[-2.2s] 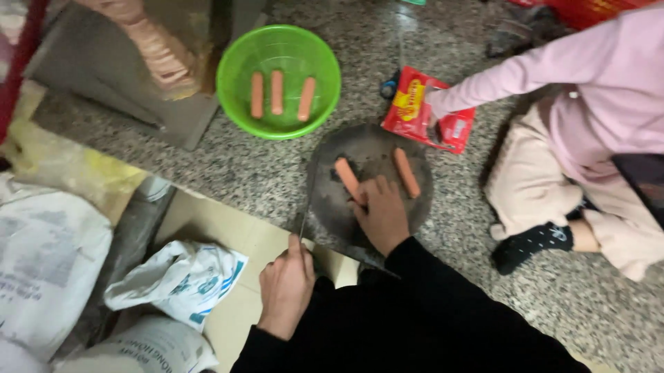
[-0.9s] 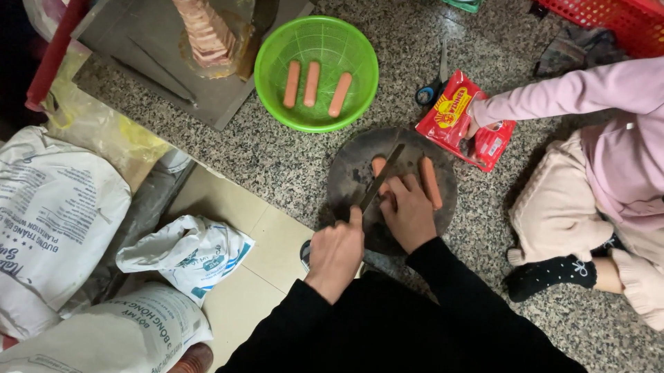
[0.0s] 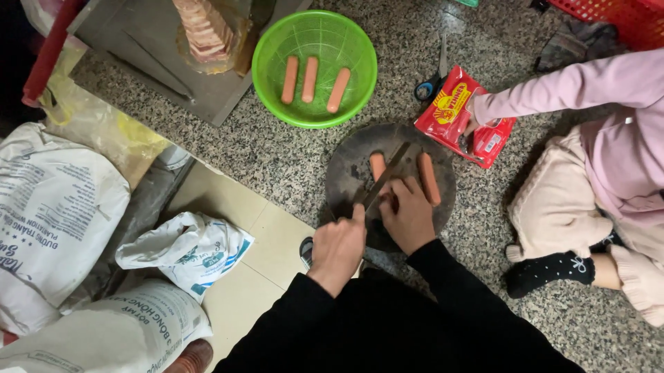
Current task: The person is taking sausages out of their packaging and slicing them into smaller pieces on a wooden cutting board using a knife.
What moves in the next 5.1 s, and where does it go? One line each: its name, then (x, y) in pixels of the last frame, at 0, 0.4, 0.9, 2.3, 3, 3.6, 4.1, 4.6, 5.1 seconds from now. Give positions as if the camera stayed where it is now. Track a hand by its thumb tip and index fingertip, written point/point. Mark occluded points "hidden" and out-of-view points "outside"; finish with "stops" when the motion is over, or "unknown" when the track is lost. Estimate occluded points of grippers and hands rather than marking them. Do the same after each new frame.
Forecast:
kitchen knife: (381, 181) (387, 174) (380, 196) (381, 202) (388, 195) (346, 206) (296, 199) (317, 195) (317, 197)
pink sausage: (381, 174) (380, 173) (380, 174) (381, 175) (381, 175) (383, 172) (341, 87) (322, 75) (322, 75)
left hand: (358, 230)/(353, 207) (363, 220)/(360, 199) (353, 246)/(351, 219) (351, 251)/(353, 224) (354, 244)/(359, 218) (337, 252)/(330, 239) (293, 252)/(284, 234) (306, 243)/(301, 235) (310, 246)/(305, 238)
right hand: (384, 199)/(388, 198) (385, 200)/(391, 200) (386, 203)/(392, 197) (387, 208)/(394, 204) (390, 207)/(395, 204) (383, 197)/(392, 192) (353, 130)/(360, 111) (420, 182)/(438, 161) (411, 91)/(444, 69)

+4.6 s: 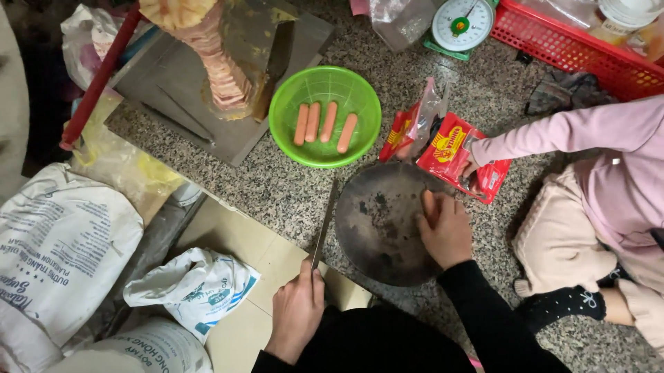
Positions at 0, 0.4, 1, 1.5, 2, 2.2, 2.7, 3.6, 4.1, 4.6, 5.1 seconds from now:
kitchen knife: (325, 228) (325, 230) (330, 234) (335, 238) (353, 218) (378, 212) (377, 215) (384, 214) (385, 223) (386, 227) (391, 224)
pink sausage: (431, 210) (435, 214) (435, 214) (433, 212) (385, 207) stops
red sausage package: (412, 126) (418, 120) (414, 93) (427, 112) stops
left hand: (315, 275)/(310, 266) (318, 278)/(313, 270) (323, 278)/(315, 265) (326, 281)/(319, 268) (342, 262)/(335, 246) (358, 263)/(350, 239) (357, 264)/(354, 239) (364, 262)/(359, 240) (360, 268)/(356, 251) (359, 273)/(358, 248) (366, 270)/(365, 245)
right hand: (421, 217)/(437, 198) (409, 135)/(438, 117) (428, 104)/(426, 87) (428, 227)/(438, 205) (389, 227)/(387, 209) (388, 226)/(388, 217) (385, 227)/(389, 228) (388, 235)/(388, 230) (392, 235)/(394, 229) (391, 239)/(397, 232) (390, 238)/(396, 235)

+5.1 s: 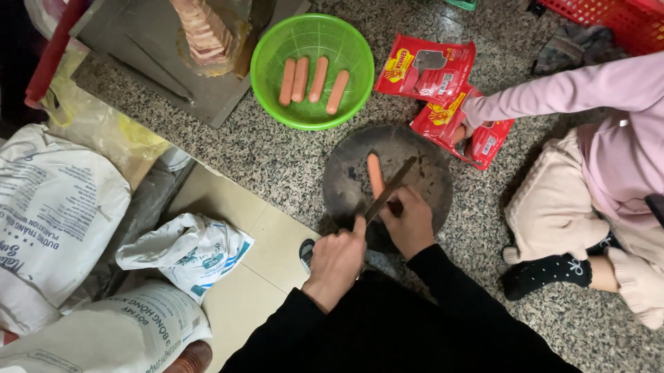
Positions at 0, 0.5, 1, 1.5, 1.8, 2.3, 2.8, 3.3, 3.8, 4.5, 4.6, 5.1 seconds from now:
kitchen knife: (384, 194) (370, 195) (327, 205) (353, 189) (367, 184) (371, 179) (372, 189) (372, 197) (374, 202) (373, 198) (348, 208) (314, 195)
pink sausage: (376, 177) (373, 176) (385, 172) (376, 181) (375, 181) (374, 180) (375, 180) (373, 180) (371, 180) (368, 181) (366, 181) (341, 88)
left hand: (356, 242)/(356, 216) (349, 247)/(345, 225) (321, 238)/(317, 231) (341, 235)/(339, 217) (347, 235)/(342, 208) (349, 229)/(345, 203) (346, 240)/(345, 214) (346, 245)/(343, 221) (347, 248)/(344, 224) (349, 251)/(342, 226) (340, 251)/(328, 234) (307, 247)/(303, 242)
right hand: (383, 209)/(389, 205) (380, 207)/(381, 205) (389, 188)/(398, 198) (373, 198)/(384, 194) (372, 199)/(378, 193) (370, 199)/(379, 197) (377, 199)/(381, 197) (380, 207)/(385, 202) (381, 211)/(386, 204) (378, 208)/(383, 201) (371, 197)/(380, 190) (365, 119)/(369, 101)

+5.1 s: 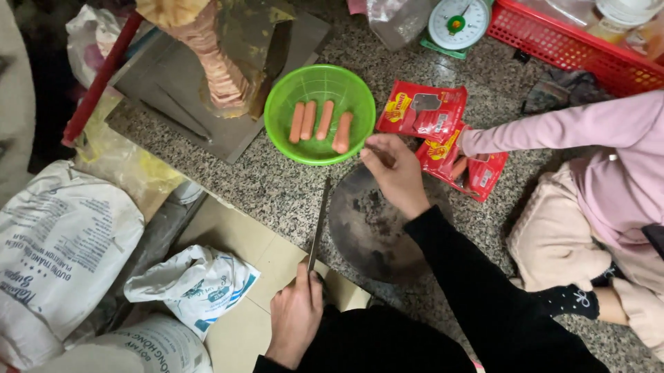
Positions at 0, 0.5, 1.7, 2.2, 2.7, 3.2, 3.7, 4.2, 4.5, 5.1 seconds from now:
kitchen knife: (319, 228) (332, 234) (334, 239) (338, 237) (338, 230) (363, 217) (366, 218) (368, 226) (368, 221) (370, 231)
pink sausage: (343, 131) (296, 117) stops
pink sausage: hidden hidden (462, 172) (446, 195) (371, 213) stops
left hand: (312, 278)/(307, 274) (319, 280)/(317, 272) (322, 284)/(315, 274) (324, 282)/(318, 275) (328, 271)/(320, 261) (342, 266)/(338, 242) (343, 264)/(339, 244) (346, 274)/(340, 254) (347, 269)/(341, 247) (350, 279)/(344, 255)
right hand: (365, 157)/(369, 142) (455, 165)/(463, 173) (457, 161)/(464, 170) (451, 204)/(451, 200) (376, 240)/(378, 218) (376, 232)/(375, 216) (377, 232)/(375, 215) (379, 232)/(383, 228) (382, 236)/(379, 225) (383, 240)/(383, 233)

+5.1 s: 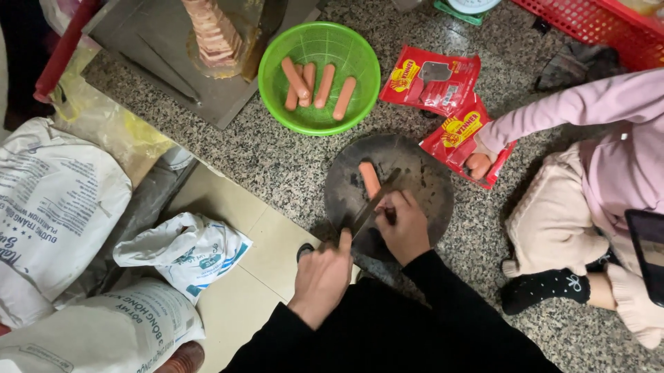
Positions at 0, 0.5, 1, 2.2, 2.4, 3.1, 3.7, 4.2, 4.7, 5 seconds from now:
kitchen knife: (369, 205) (369, 210) (334, 209) (377, 191) (375, 198) (378, 202) (379, 211) (343, 211) (318, 200) (331, 208)
pink sausage: (371, 182) (370, 183) (376, 184) (381, 185) (382, 185) (381, 184) (379, 184) (378, 178) (331, 98) (331, 98)
left hand: (346, 253)/(340, 229) (345, 258)/(340, 235) (323, 246)/(316, 234) (352, 240)/(348, 215) (351, 248)/(347, 223) (351, 247)/(346, 225) (349, 253)/(347, 232) (332, 252)/(323, 235) (308, 247)/(302, 240) (318, 251)/(313, 243)
right hand: (382, 215)/(383, 208) (381, 216)/(383, 210) (377, 204)/(387, 198) (379, 208)/(388, 206) (381, 207)/(389, 207) (386, 213)/(388, 206) (386, 219)/(391, 213) (380, 197)/(388, 187) (384, 152)/(387, 141) (488, 155)/(516, 159)

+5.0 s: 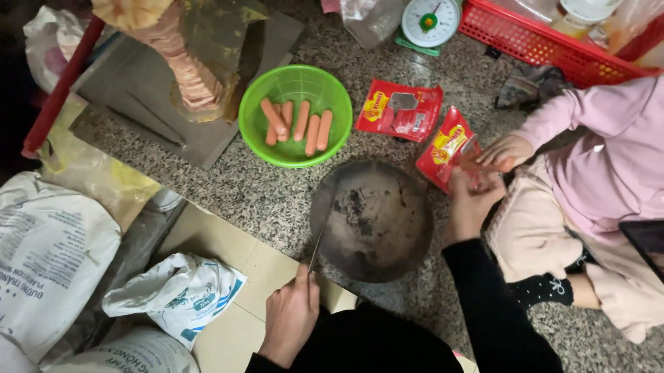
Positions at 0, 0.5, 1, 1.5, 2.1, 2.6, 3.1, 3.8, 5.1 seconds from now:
kitchen knife: (320, 236) (329, 229) (330, 226) (346, 217) (350, 216) (351, 220) (355, 224) (361, 231) (359, 213)
pink sausage: (483, 169) (457, 169) (354, 208) (346, 208) (348, 208) (348, 208) (349, 206) (351, 208) (359, 204)
left hand: (310, 280)/(305, 273) (318, 274)/(311, 265) (319, 272)/(311, 263) (327, 266)/(321, 243) (331, 268)/(326, 244) (333, 273)/(327, 248) (331, 274)/(329, 250) (337, 279)/(333, 255) (341, 263)/(336, 238)
right hand: (459, 175)/(485, 176) (438, 184)/(447, 180) (355, 224)/(365, 209) (359, 228)/(359, 217) (356, 228)/(364, 226) (358, 233)/(364, 229) (365, 237)/(365, 229) (367, 239)/(373, 235) (371, 224)/(370, 221)

